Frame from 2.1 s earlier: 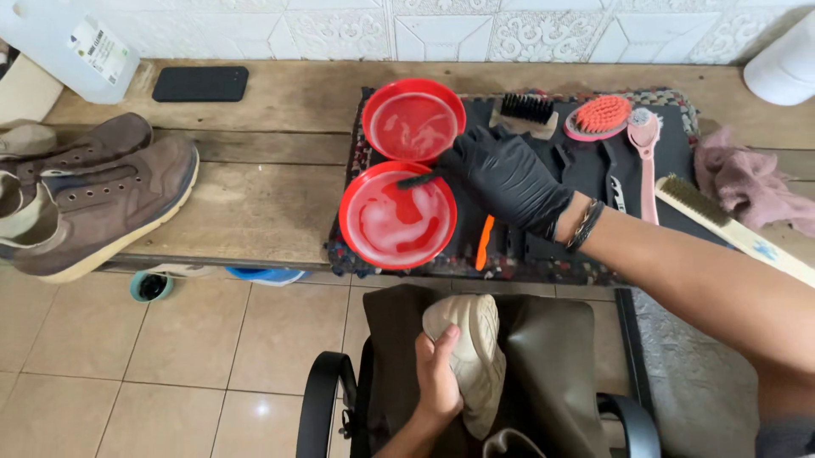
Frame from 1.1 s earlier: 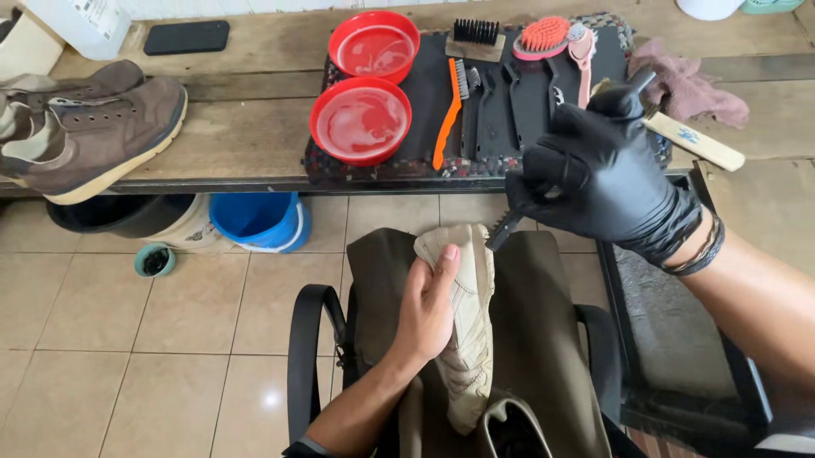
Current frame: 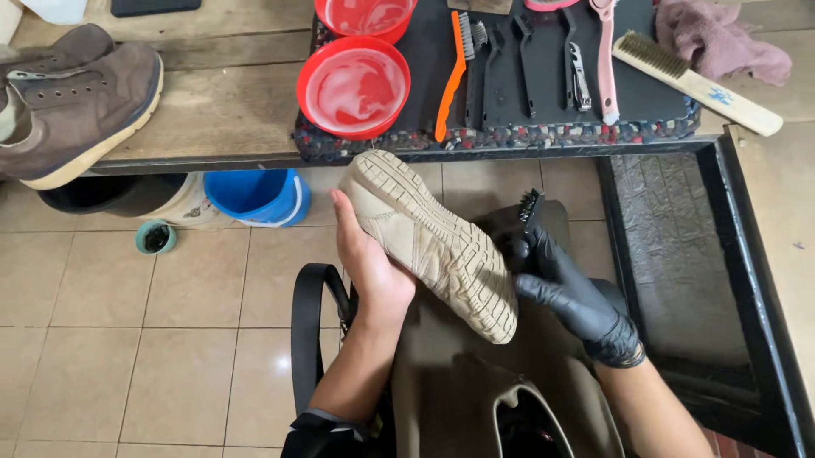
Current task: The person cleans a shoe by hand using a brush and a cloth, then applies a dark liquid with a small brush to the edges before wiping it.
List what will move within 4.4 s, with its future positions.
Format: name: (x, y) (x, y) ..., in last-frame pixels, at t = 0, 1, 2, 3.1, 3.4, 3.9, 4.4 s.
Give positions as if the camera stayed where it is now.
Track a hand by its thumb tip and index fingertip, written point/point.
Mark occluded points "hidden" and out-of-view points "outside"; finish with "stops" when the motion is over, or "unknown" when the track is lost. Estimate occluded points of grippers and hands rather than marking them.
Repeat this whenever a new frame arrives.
beige sneaker: (430, 244) (474, 292) (476, 292) (476, 304) (476, 305) (479, 306) (479, 296)
small black brush: (527, 235) (587, 138) (555, 150) (530, 199) (533, 195) (565, 164) (590, 134)
left hand: (339, 177)/(363, 165) (480, 236)/(485, 223) (477, 237)/(480, 224) (489, 232)/(496, 212) (488, 234)/(495, 214) (486, 245)/(492, 233) (486, 237)/(489, 218)
right hand: (506, 272)/(505, 221) (544, 134)/(572, 149) (504, 160)/(538, 178) (483, 215)/(511, 226) (489, 216)/(515, 224) (515, 183)/(530, 183) (538, 156)/(549, 143)

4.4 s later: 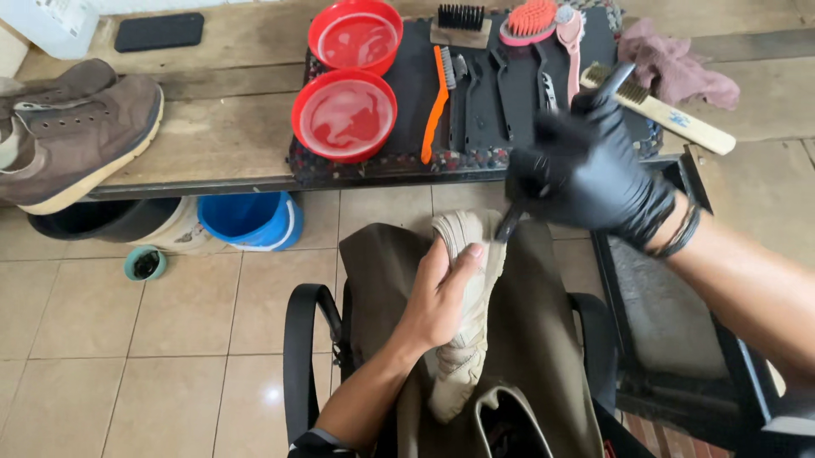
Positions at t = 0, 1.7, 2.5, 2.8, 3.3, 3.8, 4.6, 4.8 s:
beige sneaker: (466, 312) (465, 281) (466, 285) (448, 278) (444, 283) (433, 262) (427, 235) (428, 241)
small black brush: (558, 158) hidden (500, 288) (476, 304) hidden hidden (393, 39) (390, 79)
dusty pink cloth: (672, 70) (758, 104) (497, 236) (465, 250) (673, 121) (684, 56) stops
left hand: (470, 255)/(473, 237) (458, 239)/(449, 201) (465, 255)/(454, 224) (430, 229)/(419, 188) (429, 240)/(428, 258) (419, 223)/(421, 197) (414, 206)/(420, 194) (416, 208)/(425, 201)
right hand: (513, 178)/(522, 167) outside (489, 236)/(497, 228) (462, 257)/(469, 251) (776, 2)/outside outside (415, 45)/(391, 30) (406, 71)/(390, 68)

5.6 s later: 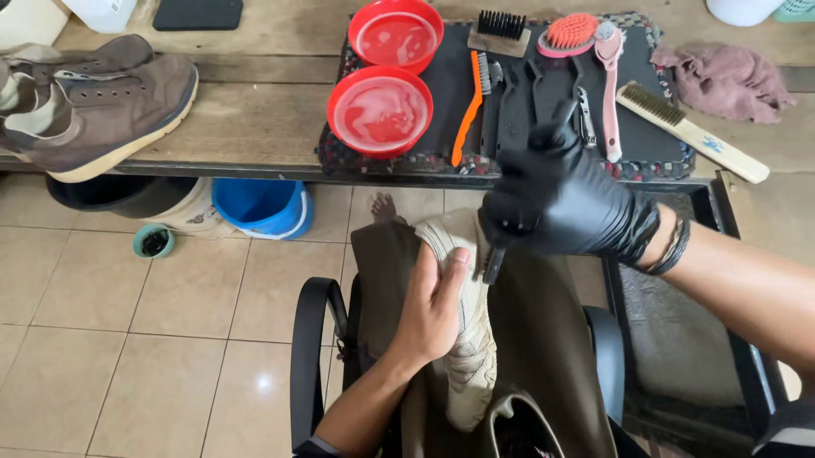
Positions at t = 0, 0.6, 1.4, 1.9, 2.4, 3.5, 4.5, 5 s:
beige sneaker: (469, 316) (469, 321) (462, 313) (468, 317) (475, 318) (483, 279) (501, 304) (493, 256)
small black brush: (525, 197) (508, 224) (524, 207) (531, 221) (593, 188) (763, 59) (533, 303) (676, 200)
dusty pink cloth: (726, 80) (726, 80) (726, 80) (726, 80) (726, 80) (717, 72) (561, 280) (669, 222)
left hand: (463, 255)/(461, 256) (475, 245)/(469, 210) (463, 244)/(459, 211) (467, 252)/(462, 219) (469, 254)/(465, 220) (474, 239)/(476, 209) (502, 269)/(485, 279) (488, 261)/(483, 267)
right hand: (486, 225)/(510, 216) (466, 245)/(492, 245) (484, 226)/(512, 229) (487, 247)/(514, 240) (557, 179)/(576, 196) (750, 68)/(761, 82) (527, 258)/(536, 237) unknown

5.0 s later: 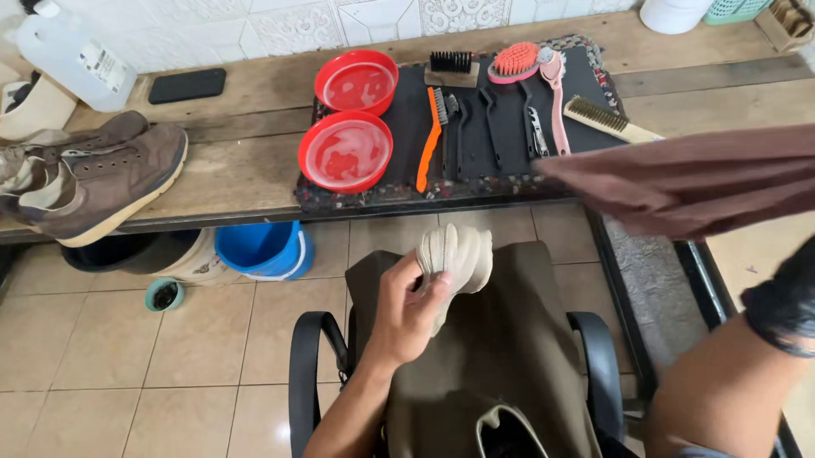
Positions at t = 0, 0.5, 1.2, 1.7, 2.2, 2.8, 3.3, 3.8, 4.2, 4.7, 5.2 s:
beige sneaker: (453, 270) (431, 261) (362, 237) (364, 242) (392, 283) (405, 290) (422, 296) (419, 313) (418, 300) (381, 290) (390, 290)
small black brush: (620, 199) (732, 99) (394, 89) (400, 136) (492, 244) (499, 269) (505, 269) (518, 232) (505, 193) (386, 147) (496, 258)
dusty pink cloth: (608, 216) (678, 164) (650, 192) stops
left hand: (448, 275)/(447, 281) (417, 252)/(413, 274) (355, 234)/(355, 257) (365, 233)/(356, 273) (419, 246)/(401, 297) (425, 254)/(409, 306) (415, 281)/(398, 330) (421, 308)/(390, 337) (429, 292)/(398, 319) (384, 282)/(366, 319) (411, 305)/(388, 340)

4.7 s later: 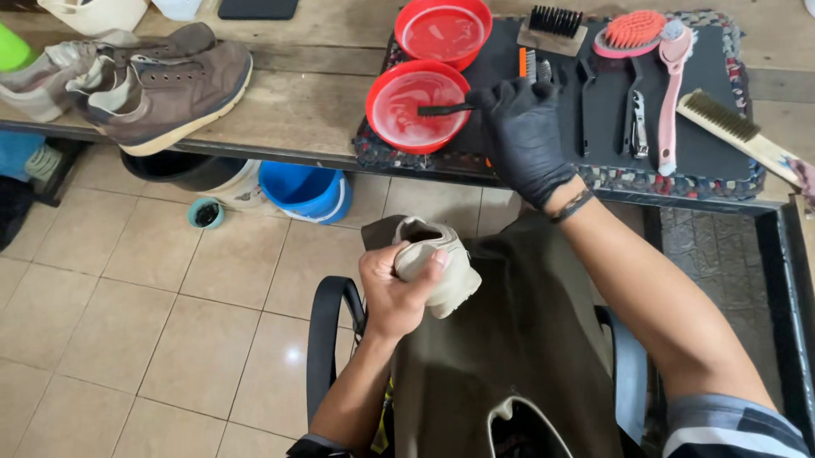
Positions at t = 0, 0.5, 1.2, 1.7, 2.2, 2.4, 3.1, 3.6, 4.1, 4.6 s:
beige sneaker: (437, 262) (450, 267) (449, 269) (443, 274) (445, 271) (463, 275) (436, 266) (440, 256) (468, 244) (464, 237)
small black brush: (466, 107) (570, 256) (558, 275) (557, 268) (568, 248) (520, 251) (476, 145) (485, 118) (580, 255) (539, 287)
left hand: (443, 255)/(415, 288) (472, 288)/(437, 317) (474, 278)/(441, 315) (475, 267)/(448, 307) (465, 268)/(443, 308) (466, 284)/(439, 316) (454, 273)/(414, 303) (458, 279)/(416, 302) (484, 277)/(458, 302) (489, 281)/(458, 301)
right hand: (491, 112)/(476, 98) (547, 220)/(577, 249) (538, 237)/(567, 271) (533, 246)/(557, 274) (557, 220)/(584, 253) (532, 236)/(530, 253) (491, 157)/(496, 132) (511, 132)/(500, 114) (561, 224)/(594, 247) (515, 258)/(551, 272)

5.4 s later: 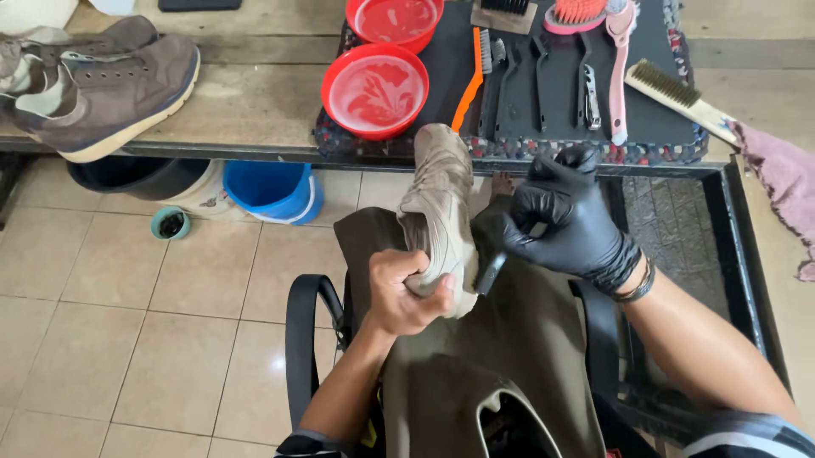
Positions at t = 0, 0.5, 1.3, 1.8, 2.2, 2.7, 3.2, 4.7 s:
beige sneaker: (441, 219) (440, 213) (430, 209) (437, 210) (438, 209) (433, 207) (436, 206) (420, 208)
small black brush: (520, 234) (450, 58) (420, 73) (502, 185) (485, 184) (475, 224) (481, 235) (473, 172)
left hand: (452, 275)/(414, 290) (446, 266)/(408, 291) (433, 248)/(395, 281) (434, 246)/(407, 281) (438, 248)/(415, 283) (436, 249)/(415, 283) (432, 249)/(412, 284) (405, 245)/(387, 279)
right hand: (502, 202)/(535, 221) (477, 62)/(474, 46) (446, 59)/(429, 50) (487, 155)/(517, 167) (456, 181)/(492, 183) (448, 213)/(479, 209) (460, 211)/(489, 215) (459, 153)/(482, 169)

